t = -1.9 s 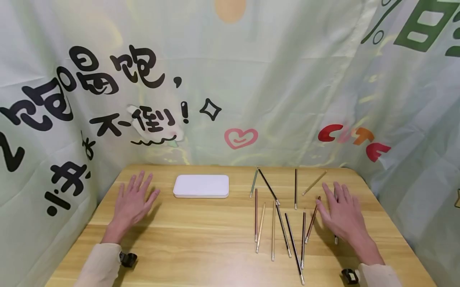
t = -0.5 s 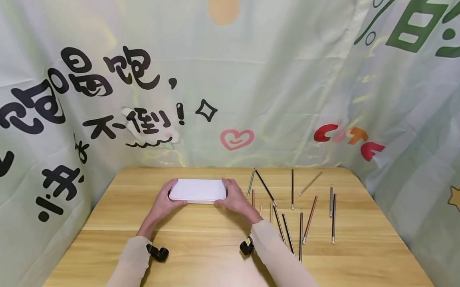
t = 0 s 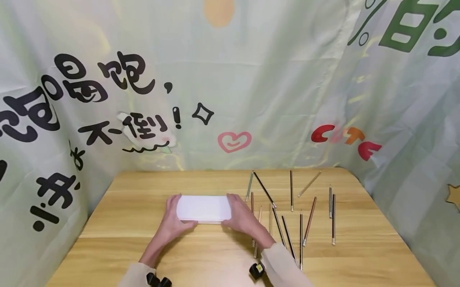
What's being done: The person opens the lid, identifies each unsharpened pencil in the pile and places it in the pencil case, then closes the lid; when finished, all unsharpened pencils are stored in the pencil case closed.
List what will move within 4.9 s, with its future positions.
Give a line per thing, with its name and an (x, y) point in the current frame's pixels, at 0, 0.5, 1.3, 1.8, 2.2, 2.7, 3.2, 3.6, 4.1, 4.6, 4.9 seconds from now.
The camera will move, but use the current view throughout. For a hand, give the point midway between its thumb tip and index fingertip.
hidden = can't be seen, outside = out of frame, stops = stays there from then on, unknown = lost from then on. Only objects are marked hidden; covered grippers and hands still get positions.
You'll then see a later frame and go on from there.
white pencil case: (204, 208) (212, 219) (213, 219) (212, 218) (212, 213) (212, 209) stops
left hand: (191, 209) (199, 220) (200, 220) (191, 218) stops
right hand: (228, 209) (236, 220) (237, 219) (240, 204) (245, 193) (242, 192) (243, 192) (244, 196) (244, 195) (266, 188) (303, 190)

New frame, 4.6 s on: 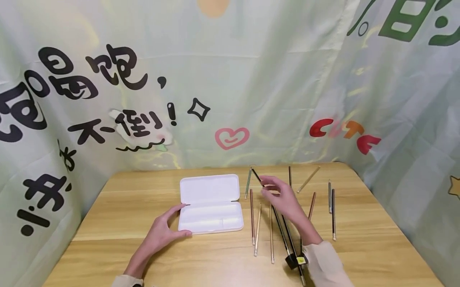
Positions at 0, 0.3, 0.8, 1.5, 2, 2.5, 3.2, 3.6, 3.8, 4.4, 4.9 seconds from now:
black striped pencil: (333, 214) (333, 214) (333, 214) (333, 207) (298, 196) (256, 196) (210, 206) (206, 214) stops
right hand: (265, 185) (302, 186) (339, 209) (339, 209) (307, 201) (265, 199) (222, 207) (218, 214) (218, 214) (247, 201) (294, 193)

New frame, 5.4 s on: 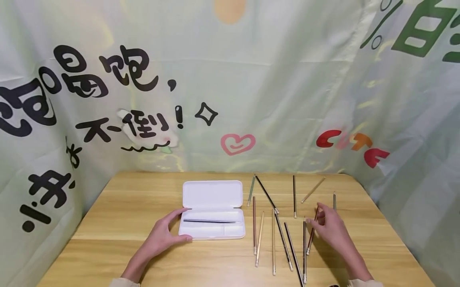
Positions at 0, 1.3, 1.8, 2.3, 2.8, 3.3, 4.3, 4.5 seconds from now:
red striped pencil: (313, 230) (302, 210) (270, 208) (236, 206) (213, 212) stops
right hand: (316, 213) (307, 213) (278, 213) (246, 209) (220, 214) (216, 215) (283, 190) (290, 192)

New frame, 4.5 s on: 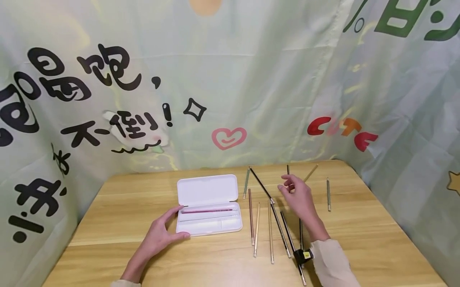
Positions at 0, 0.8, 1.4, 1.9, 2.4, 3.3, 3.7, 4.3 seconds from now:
dark pencil: (289, 186) (281, 184) (265, 173) (232, 189) (211, 208) (207, 216) stops
right hand: (284, 182) (292, 196) (284, 186) (258, 198) (236, 207) (232, 209) (254, 206) (293, 226)

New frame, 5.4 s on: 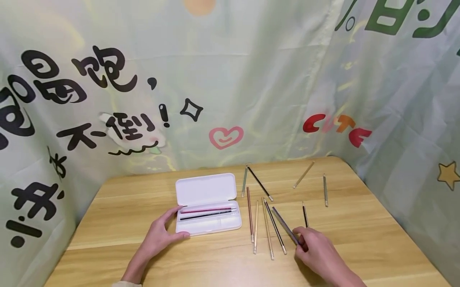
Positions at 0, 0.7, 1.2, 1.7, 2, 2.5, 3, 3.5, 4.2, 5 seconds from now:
dark blue striped pencil: (292, 234) (266, 215) (239, 207) (216, 204) (208, 211) stops
tan wooden pencil: (267, 229) (267, 229) (267, 229) (267, 229) (267, 229) (267, 229) (267, 229) (270, 224) (251, 209) (210, 212)
right hand: (300, 242) (275, 223) (253, 211) (230, 205) (221, 209) (237, 207) (262, 219) (276, 229) (262, 213) (222, 209)

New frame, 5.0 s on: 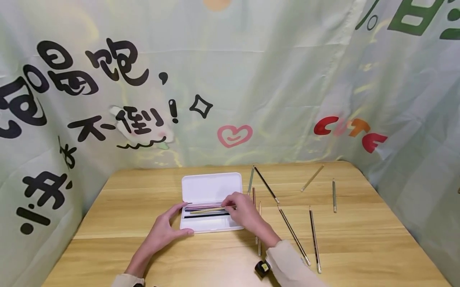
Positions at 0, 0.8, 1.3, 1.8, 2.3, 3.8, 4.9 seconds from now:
white pencil case: (213, 203) (213, 203) (213, 203) (213, 203) (213, 203) (213, 203) (212, 215)
red striped pencil: (255, 215) (255, 215) (259, 215) (261, 212) (261, 193) (211, 211) (211, 211)
short pale wooden pencil: (259, 229) (259, 229) (267, 233) (278, 237) (290, 241) (280, 229) hidden
right hand: (227, 209) (244, 204) (262, 218) (269, 220) (269, 200) (232, 195) (244, 200)

